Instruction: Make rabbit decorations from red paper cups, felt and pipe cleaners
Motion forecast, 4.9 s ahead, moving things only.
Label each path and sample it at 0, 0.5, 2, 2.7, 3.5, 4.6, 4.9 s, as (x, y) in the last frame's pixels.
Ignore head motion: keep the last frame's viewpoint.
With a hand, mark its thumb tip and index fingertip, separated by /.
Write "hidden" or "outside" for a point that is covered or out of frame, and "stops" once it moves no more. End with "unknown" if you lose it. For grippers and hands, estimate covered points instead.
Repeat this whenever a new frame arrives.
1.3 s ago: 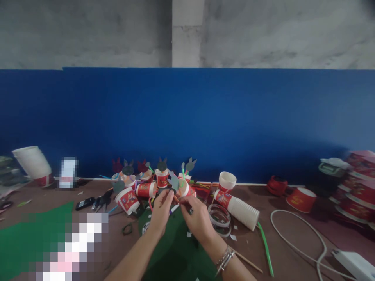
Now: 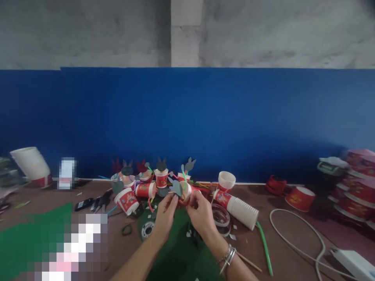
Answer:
red paper cup rabbit with grey felt head and green and orange arms: (185, 193) (184, 193) (178, 200) (181, 204) (182, 204) (186, 233) (181, 232)
left hand: (179, 197)/(182, 197) (178, 196)/(181, 196) (184, 201)/(172, 184) (187, 205)/(178, 188) (167, 187)/(168, 185) (190, 205)/(189, 218) (185, 205)/(188, 215)
right hand: (189, 206)/(192, 206) (189, 205)/(191, 205) (191, 197)/(187, 199) (191, 194)/(194, 200) (191, 194)/(194, 199) (188, 199)/(191, 202) (188, 201)/(192, 203)

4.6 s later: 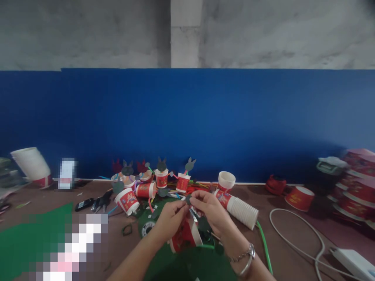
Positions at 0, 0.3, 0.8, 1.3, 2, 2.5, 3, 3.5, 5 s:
red paper cup rabbit with grey felt head and green and orange arms: (186, 233) (182, 231) (179, 229) (177, 229) (177, 223) (184, 224) (183, 226) (184, 224) (176, 209)
left hand: (190, 205)/(190, 218) (185, 204)/(188, 214) (183, 203)/(191, 198) (181, 202)/(188, 203) (180, 201)/(185, 202) (182, 202)/(185, 211) (182, 202)/(185, 212) (182, 205)/(186, 214) (166, 188)/(165, 193)
right hand: (188, 199)/(192, 202) (188, 201)/(192, 203) (190, 202)/(188, 202) (186, 199)/(189, 201) (189, 203)/(191, 209) (187, 198)/(185, 200) (188, 198)/(186, 203) (189, 198)/(187, 203) (184, 211)/(194, 225)

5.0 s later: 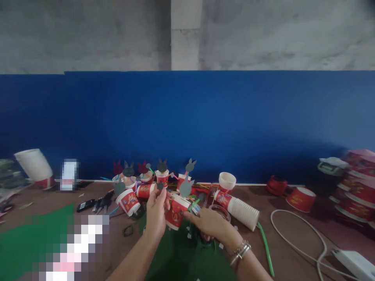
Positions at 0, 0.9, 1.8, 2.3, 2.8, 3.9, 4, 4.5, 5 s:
red paper cup rabbit with grey felt head and green and orange arms: (177, 210) (187, 209) (182, 215) (181, 222) (178, 225) (185, 235) (184, 236) (182, 241) (180, 240)
left hand: (167, 189)/(166, 194) (175, 194)/(178, 193) (175, 194)/(176, 195) (180, 197)/(181, 197) (178, 196)/(179, 197) (186, 215)/(186, 201) (186, 216)/(186, 202) (188, 217)/(188, 206) (185, 215)/(182, 203)
right hand: (184, 212)/(195, 226) (183, 210)/(184, 197) (197, 187)/(192, 185) (195, 192)/(193, 201) (190, 198)/(189, 196) (193, 203)/(194, 205) (194, 204)/(194, 206) (195, 209)/(193, 210) (195, 211)/(191, 204)

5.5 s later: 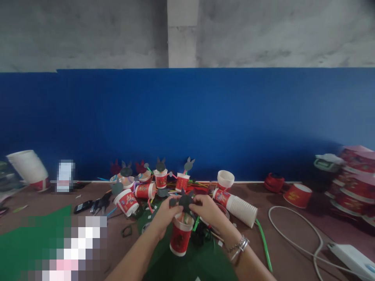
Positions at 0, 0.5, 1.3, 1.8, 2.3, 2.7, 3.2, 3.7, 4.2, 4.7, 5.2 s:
red paper cup rabbit with grey felt head and green and orange arms: (181, 233) (179, 231) (183, 207) (181, 207) (182, 198) (166, 192) (161, 195) stops
plain red paper cup: (226, 180) (226, 180) (226, 180) (226, 180) (226, 180) (226, 180) (226, 180) (226, 180) (226, 180) (224, 179) (228, 163)
left hand: (184, 208)/(183, 198) (184, 208)/(182, 198) (180, 196)/(174, 188) (188, 206)/(179, 192) (160, 186)/(156, 184) (136, 183)/(133, 176) (136, 183)/(134, 179) (164, 191)/(159, 198) (185, 219)/(179, 228) (185, 222)/(179, 236) (182, 218)/(178, 229)
right hand: (191, 206)/(193, 210) (189, 203)/(190, 203) (180, 214)/(179, 199) (185, 218)/(178, 198) (177, 206)/(180, 191) (162, 198)/(167, 190) (157, 200)/(160, 194) unknown

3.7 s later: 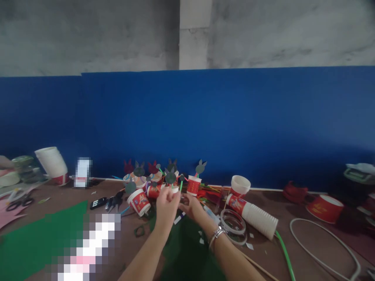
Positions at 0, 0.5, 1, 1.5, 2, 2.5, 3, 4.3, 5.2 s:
plain red paper cup: (240, 186) (240, 186) (238, 185) (244, 169) (188, 206) (185, 209) (185, 209) (190, 215) (192, 218)
black-handled scissors: (221, 242) (221, 242) (221, 242) (221, 242) (221, 242) (221, 242) (207, 238) (227, 250) (235, 273)
left hand: (177, 194)/(172, 201) (198, 224)/(192, 234) (198, 227)/(192, 242) (195, 223)/(191, 234) (195, 217)/(186, 204) (192, 217)/(185, 208) (191, 215)/(184, 204) (193, 221)/(190, 216) (191, 221)/(191, 222)

